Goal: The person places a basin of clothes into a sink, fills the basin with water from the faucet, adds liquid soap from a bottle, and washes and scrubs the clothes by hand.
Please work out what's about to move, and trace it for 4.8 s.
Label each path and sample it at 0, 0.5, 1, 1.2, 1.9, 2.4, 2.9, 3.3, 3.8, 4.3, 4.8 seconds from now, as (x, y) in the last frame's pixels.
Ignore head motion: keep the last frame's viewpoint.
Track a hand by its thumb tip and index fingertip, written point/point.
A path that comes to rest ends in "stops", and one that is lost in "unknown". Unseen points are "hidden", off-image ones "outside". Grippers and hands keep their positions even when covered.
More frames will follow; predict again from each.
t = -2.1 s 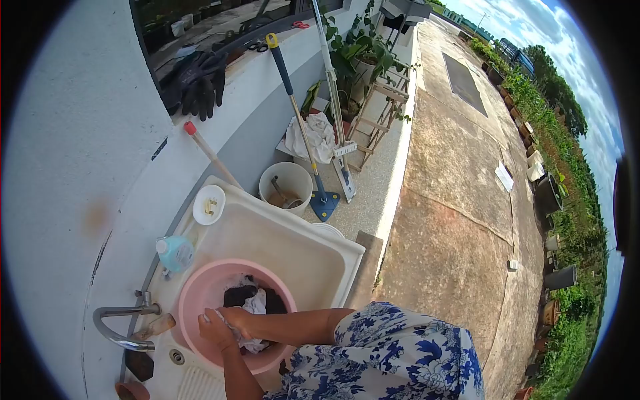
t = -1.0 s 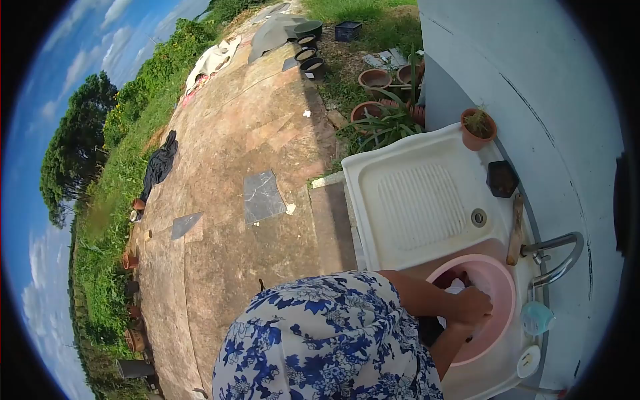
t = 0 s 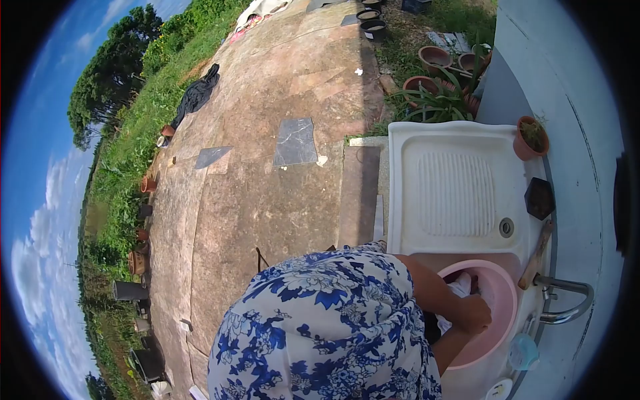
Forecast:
white printed T-shirt: (459, 288) (466, 316) (462, 311) (459, 296) (464, 314) (475, 317) (460, 316) (458, 291) (459, 311) (473, 297) (470, 332)
left hand: (477, 325)/(474, 319) (478, 305)/(483, 299) (492, 304)/(488, 299) (479, 329)/(477, 324) (491, 309)/(502, 301) (496, 278)/(505, 281) (497, 312)/(494, 304) (488, 326)/(488, 319) (462, 279)/(470, 264) (494, 270)/(500, 267) (461, 292)/(483, 295)
right hand: (482, 306)/(477, 294) (489, 332)/(497, 327) (493, 305)/(484, 294) (489, 304)/(482, 292) (496, 320)/(501, 309) (491, 346)/(492, 337) (492, 313)/(487, 298) (491, 312)/(486, 297) (471, 334)/(480, 338) (444, 301)/(458, 305) (470, 365)/(474, 358)

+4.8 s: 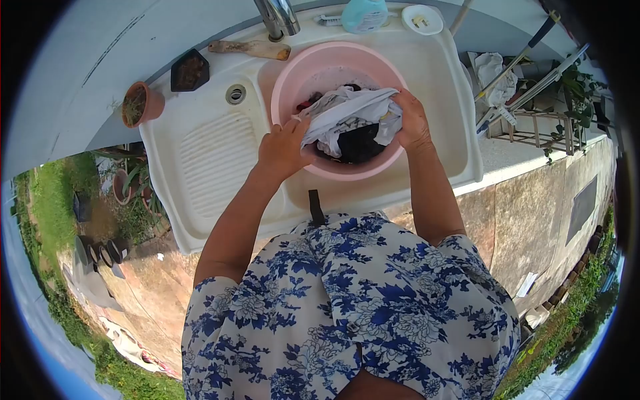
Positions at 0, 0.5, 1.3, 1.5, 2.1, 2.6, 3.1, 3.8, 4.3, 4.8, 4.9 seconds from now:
white printed T-shirt: (350, 113) (315, 107) (328, 114) (338, 110) (352, 109) (333, 104) (338, 95) (336, 110) (334, 116) (323, 122) (343, 126)
left hand: (306, 144)/(302, 114) (250, 79)/(264, 74) (364, 90)/(350, 94) (391, 111)/(377, 115) (346, 112)/(341, 91) (317, 84)/(321, 73) (275, 90)/(277, 81) (378, 108)/(361, 112) (305, 96)/(308, 90) (367, 105)/(357, 109) (342, 86)/(333, 96)
right hand: (392, 93)/(382, 90) (374, 119)/(374, 106) (357, 87)/(345, 84) (354, 100)/(345, 101) (369, 87)/(358, 84) (343, 132)/(338, 113) (400, 78)/(387, 76) (352, 104)/(341, 103) (355, 97)/(346, 98) (354, 99)/(343, 93) (345, 100)/(334, 101)

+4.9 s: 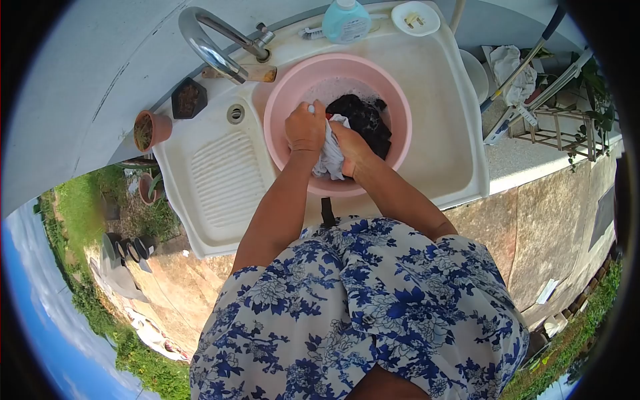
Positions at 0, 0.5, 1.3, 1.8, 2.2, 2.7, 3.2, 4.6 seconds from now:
white printed T-shirt: (329, 148) (323, 150) (334, 134) (311, 154) (324, 156) (318, 150) (314, 144) (310, 142)
left hand: (326, 107)/(318, 117) (315, 103)/(307, 110) (297, 107)/(300, 106) (345, 111)/(335, 127) (313, 105)/(306, 118) (287, 133)/(290, 130) (254, 128)/(260, 129) (339, 119)/(331, 130)
right hand: (329, 121)/(317, 124) (326, 123)/(314, 126) (359, 97)/(351, 104) (331, 117)/(322, 120) (321, 125)/(313, 134) (355, 146)/(353, 127) (366, 107)/(357, 110) (332, 128)/(321, 129)

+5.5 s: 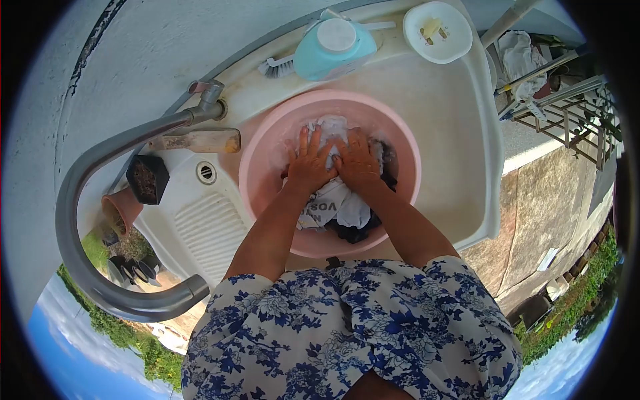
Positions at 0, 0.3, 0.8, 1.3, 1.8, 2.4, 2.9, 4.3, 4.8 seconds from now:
white printed T-shirt: (331, 190) (335, 183) (324, 199) (308, 211) (311, 218) (337, 207) (297, 249) (325, 173) (324, 179)
left hand: (336, 164)/(328, 140) (328, 155)/(315, 133) (386, 185)/(379, 175) (351, 173)/(343, 182) (347, 193)/(341, 200) (310, 205)/(310, 188) (262, 279)/(243, 246) (293, 141)/(279, 128) (316, 150)/(310, 144)
right hand: (336, 156)/(337, 136) (344, 152)/(346, 133) (372, 126)/(351, 129) (350, 159)/(341, 163) (345, 173)/(336, 182) (366, 163)/(362, 153) (347, 210)/(350, 207) (363, 147)/(365, 136) (351, 155)/(354, 144)

